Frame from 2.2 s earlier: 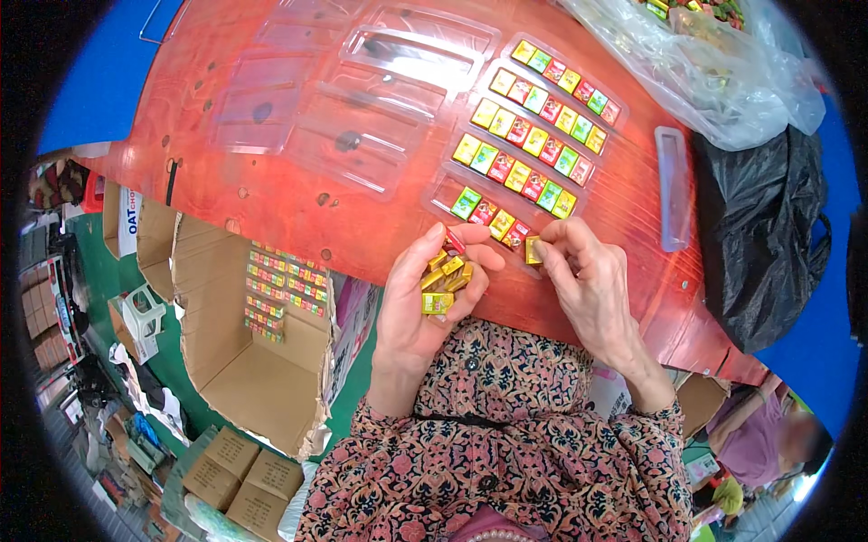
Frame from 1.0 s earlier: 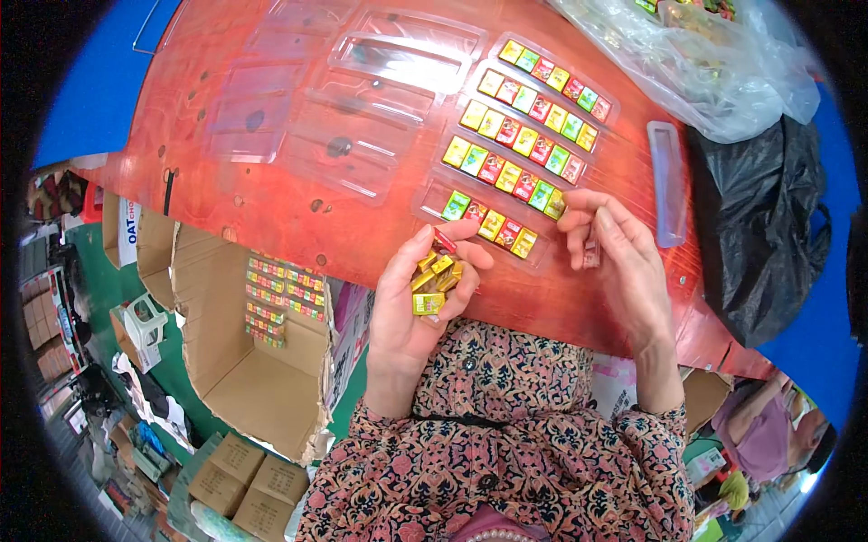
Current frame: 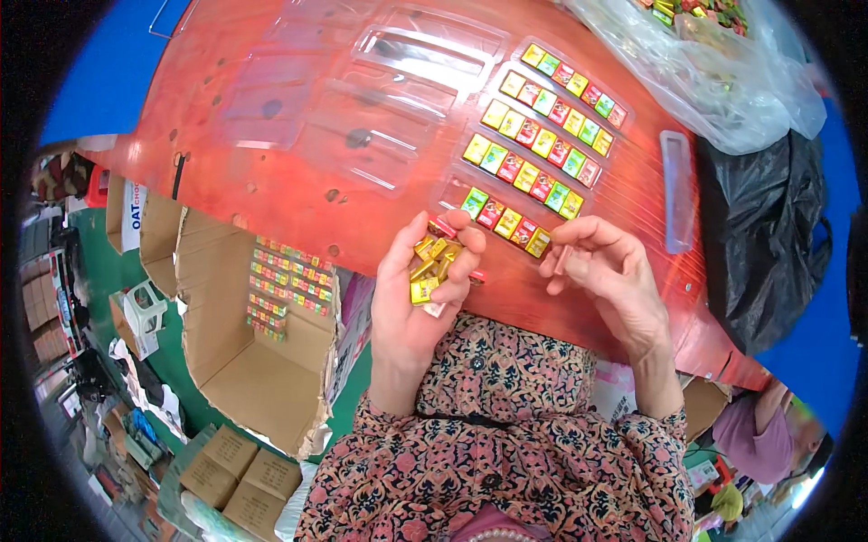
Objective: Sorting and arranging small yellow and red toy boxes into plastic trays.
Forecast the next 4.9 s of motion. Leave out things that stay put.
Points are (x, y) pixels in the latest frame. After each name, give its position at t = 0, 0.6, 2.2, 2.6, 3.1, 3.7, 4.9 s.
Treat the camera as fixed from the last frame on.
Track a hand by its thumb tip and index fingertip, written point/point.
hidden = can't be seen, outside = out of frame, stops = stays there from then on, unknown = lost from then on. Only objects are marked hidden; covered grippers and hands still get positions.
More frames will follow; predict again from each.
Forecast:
bunch of small yellow and red toy boxes: (433, 264) (440, 266) (423, 208) (430, 210) (465, 249) (399, 265) (464, 251)
small red toy box: (476, 276) (500, 269) (586, 236) stops
left hand: (414, 215)/(461, 214) (408, 218)/(452, 211) (489, 224)/(485, 214) (496, 227)/(491, 217) (501, 234)/(494, 222) (443, 253)/(444, 241) (488, 238)/(485, 223)
right hand: (561, 259)/(551, 238) (516, 270)/(508, 270) (543, 272)/(521, 237) (542, 272)/(520, 233) (593, 235)/(571, 185) (649, 13)/(656, 10) (534, 237)/(528, 226)

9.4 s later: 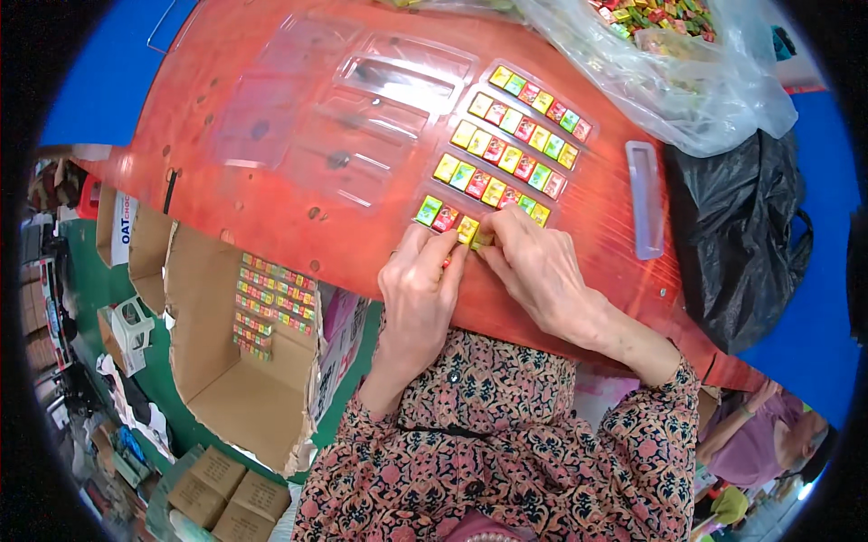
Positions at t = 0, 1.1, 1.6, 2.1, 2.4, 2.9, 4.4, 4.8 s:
bunch of small yellow and red toy boxes: hidden (394, 270) (387, 270) (411, 270) (420, 263) hidden (404, 250) (405, 250)
small yellow-green toy box: (477, 241) (620, 109) hidden hidden hidden hidden hidden hidden
small green toy box: hidden hidden hidden (608, 30) (494, 227) (482, 233) stops
left hand: (458, 250)/(455, 233) (430, 254)/(429, 240) (427, 256)/(427, 246) (444, 255)/(441, 241) (443, 245)/(438, 227) (460, 251)/(455, 232) (426, 236)/(416, 211) (426, 235)/(416, 211)
right hand: (491, 249)/(494, 232) (634, 90)/(611, 88) (636, 11)/(645, 18) (620, 32)/(612, 31) (500, 230)/(500, 228) (496, 234)/(496, 224) (490, 244)/(497, 236) (531, 251)/(535, 244)

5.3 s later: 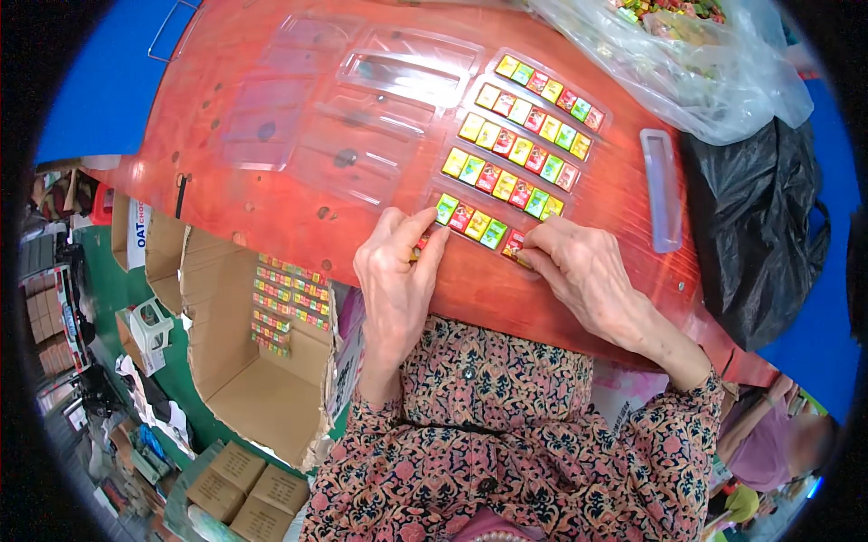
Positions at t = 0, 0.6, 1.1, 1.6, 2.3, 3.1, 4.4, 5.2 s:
bunch of small yellow and red toy boxes: (419, 247) (416, 247) (416, 247) (415, 248) (388, 260) (474, 276) (424, 270) (402, 248)
small yellow toy box: hidden hidden hidden (574, 248) (572, 251) (499, 258) (533, 260) (536, 252)
left hand: (438, 234)/(430, 213) (437, 232)/(427, 209) (436, 233)/(427, 211) (436, 231)/(428, 210) (428, 242)/(424, 222) (447, 220)/(503, 217) (448, 258)/(458, 239) (424, 237)/(419, 217)
right hand: (533, 256)/(538, 248) (549, 270)/(550, 261) (544, 266)/(543, 258) (571, 229)/(546, 233) (567, 266)/(562, 237) (523, 276)/(509, 244) (558, 282)/(544, 262) (562, 278)/(551, 258)

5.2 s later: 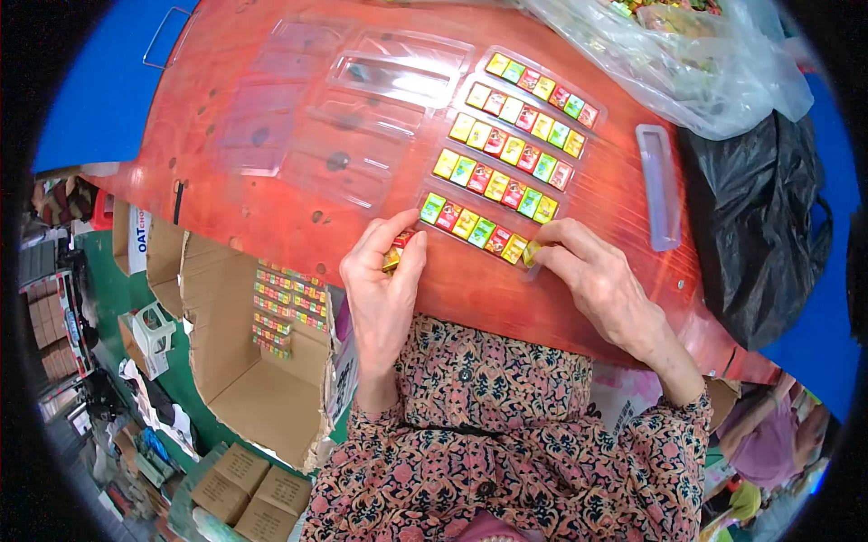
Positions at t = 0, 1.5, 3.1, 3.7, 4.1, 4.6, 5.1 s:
bunch of small yellow and red toy boxes: (397, 251) (398, 251) (384, 256) (393, 258) (393, 269) (402, 274) (425, 300)
clear plastic tray with a row of toy boxes: (477, 229) (478, 232) (475, 238) (475, 238) (475, 238) (475, 238) (461, 244)
small yellow toy box: (514, 248) (514, 248) (514, 248) (514, 248) (514, 248) (514, 248) (485, 273)
small red toy box: hidden hidden (562, 242) (558, 241) (551, 248) (576, 248) (575, 166)
small red toy box: (498, 240) (498, 240) (498, 240) (498, 240) (498, 240) (498, 240) (473, 259)
small green toy box: (481, 232) (481, 232) (481, 232) (481, 232) (481, 232) (481, 232) (464, 248)
small yellow toy box: (530, 253) (527, 257) (526, 261) (526, 261) (526, 261) (526, 261) (495, 287)
left hand: (419, 239)/(414, 219) (418, 233)/(420, 216) (409, 240)/(414, 222) (414, 243)/(422, 228) (384, 241)/(410, 231) (396, 240)/(419, 229) (450, 289)/(458, 276)
right hand: (557, 279)/(546, 259) (554, 277)/(544, 259) (610, 251)/(608, 235) (566, 255)/(567, 234) (564, 257)/(565, 243) (591, 236)/(576, 238) (597, 166)/(572, 149)

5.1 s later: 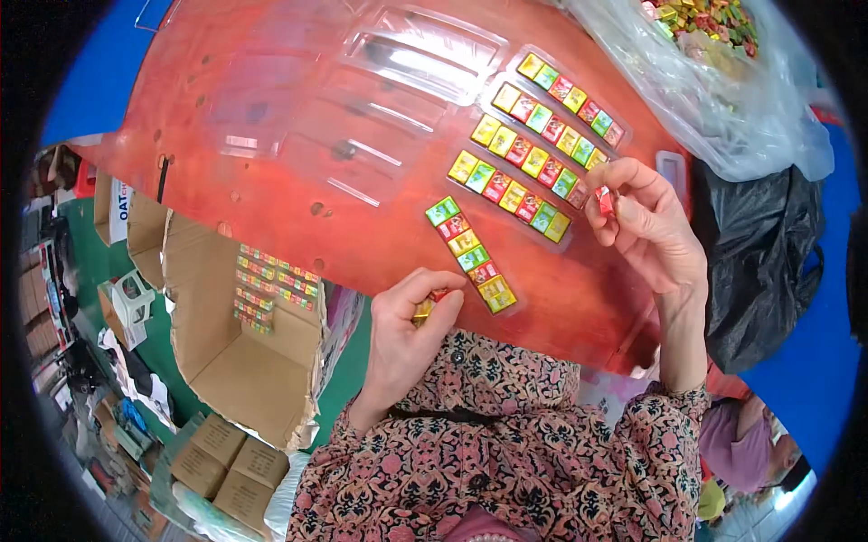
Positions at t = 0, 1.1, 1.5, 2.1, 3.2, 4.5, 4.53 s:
bunch of small yellow and red toy boxes: (427, 306) (346, 215) (336, 47) (408, 33) (402, 36) (423, 39) (422, 41)
clear plastic tray with a row of toy boxes: (471, 255) (496, 245) stops
small yellow toy box: (492, 287) (529, 266) stops
small red toy box: (605, 202) (468, 68) (446, 46) (446, 59) hidden (464, 68) (463, 69)
small red toy box: (483, 274) (513, 257) stops
small green toy box: (473, 259) (498, 246) stops
small yellow toy box: (500, 301) (542, 275) stops
empty clear plastic tray: (448, 28) (437, 21) (419, 18) (433, 28) (432, 11) (443, 38) (442, 40)
left hand: (454, 297)/(463, 284) (331, 177)/(356, 172) (368, 39)/(364, 37) (419, 40)/(415, 31) (432, 48)/(446, 33) (425, 44)/(408, 38) (424, 44)/(407, 38)
right hand: (626, 205)/(602, 178) (478, 69)/(471, 55) (450, 41)/(447, 26) (454, 55)/(454, 48) (442, 31)/(443, 21) (466, 62)/(482, 58) (466, 62)/(481, 58)

